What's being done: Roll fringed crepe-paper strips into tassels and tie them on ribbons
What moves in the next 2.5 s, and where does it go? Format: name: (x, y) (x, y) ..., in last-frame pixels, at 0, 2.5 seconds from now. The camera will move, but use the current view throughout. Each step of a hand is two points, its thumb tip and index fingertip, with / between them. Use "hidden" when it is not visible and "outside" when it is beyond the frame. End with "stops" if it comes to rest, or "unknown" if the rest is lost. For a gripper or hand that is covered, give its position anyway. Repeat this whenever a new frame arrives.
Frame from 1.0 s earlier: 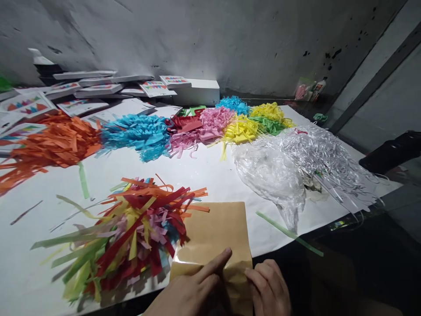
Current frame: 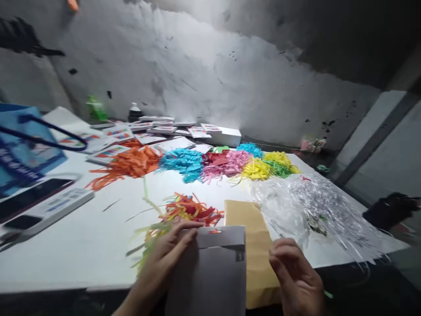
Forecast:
flat printed white packaging box: (209, 272) (79, 226)
left hand: (197, 228)/(199, 227) outside
right hand: (268, 257)/(267, 257) (133, 256)/(117, 266)

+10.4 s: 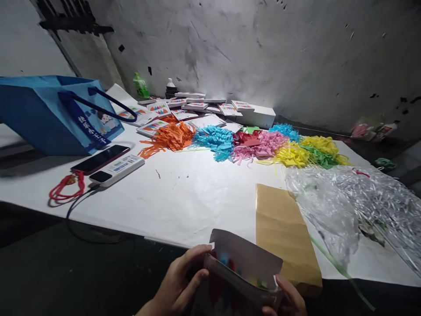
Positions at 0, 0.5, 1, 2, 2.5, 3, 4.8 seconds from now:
flat printed white packaging box: (237, 281) (242, 288) (237, 287) (226, 288) (226, 296) (240, 287) (251, 294)
left hand: (203, 270)/(209, 251) (218, 269)/(226, 253) (220, 291)/(228, 274) (220, 297)/(228, 256) outside/(229, 240) (249, 303)/(257, 311) (231, 282)/(239, 278)

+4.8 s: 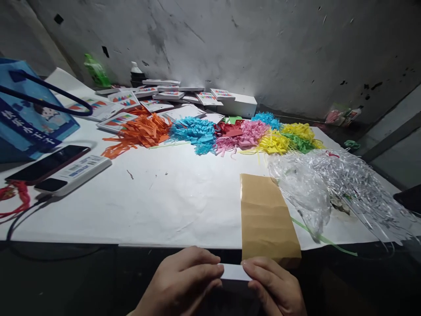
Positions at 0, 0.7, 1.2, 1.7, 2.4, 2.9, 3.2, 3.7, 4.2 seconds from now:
tan glossy sticker sheet: (268, 218) (264, 221) (250, 240) (253, 245) (251, 241) stops
flat printed white packaging box: (233, 283) (188, 254) (206, 266) (207, 270) (208, 276) (210, 277) (213, 278) stops
left hand: (213, 275)/(221, 270) (176, 217)/(178, 224) (216, 237)/(220, 246) unknown
right hand: (253, 285)/(241, 270) (267, 238)/(268, 216) (259, 257)/(257, 247) (260, 254)/(259, 238) (241, 244)/(235, 238) (243, 242)/(236, 242) (238, 242)/(233, 240) (236, 244)/(233, 245) (238, 241)/(231, 245)

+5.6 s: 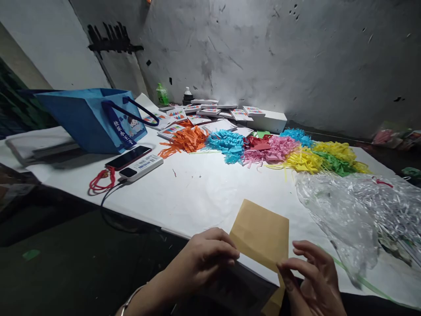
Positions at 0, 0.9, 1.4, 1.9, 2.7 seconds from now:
flat printed white packaging box: (237, 285) (229, 284) (226, 283) (227, 281) (236, 280)
left hand: (233, 260)/(242, 260) (235, 266)/(240, 260) (230, 259)/(237, 257) (232, 260)/(240, 252) (228, 270)/(230, 229)
right hand: (281, 266)/(281, 266) (251, 268)/(254, 275) (251, 267)/(251, 276) (252, 260)/(248, 265) (260, 270)/(249, 264)

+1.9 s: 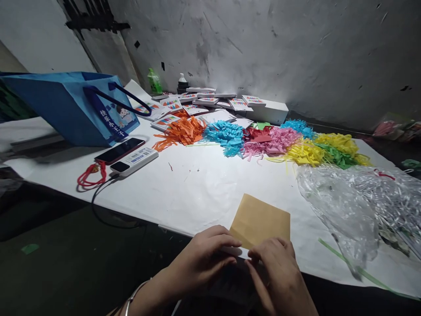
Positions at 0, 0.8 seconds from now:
flat printed white packaging box: (229, 281) (238, 278)
left hand: (234, 259)/(242, 250) (229, 267)/(232, 226)
right hand: (255, 258)/(251, 263) (263, 267)/(252, 262)

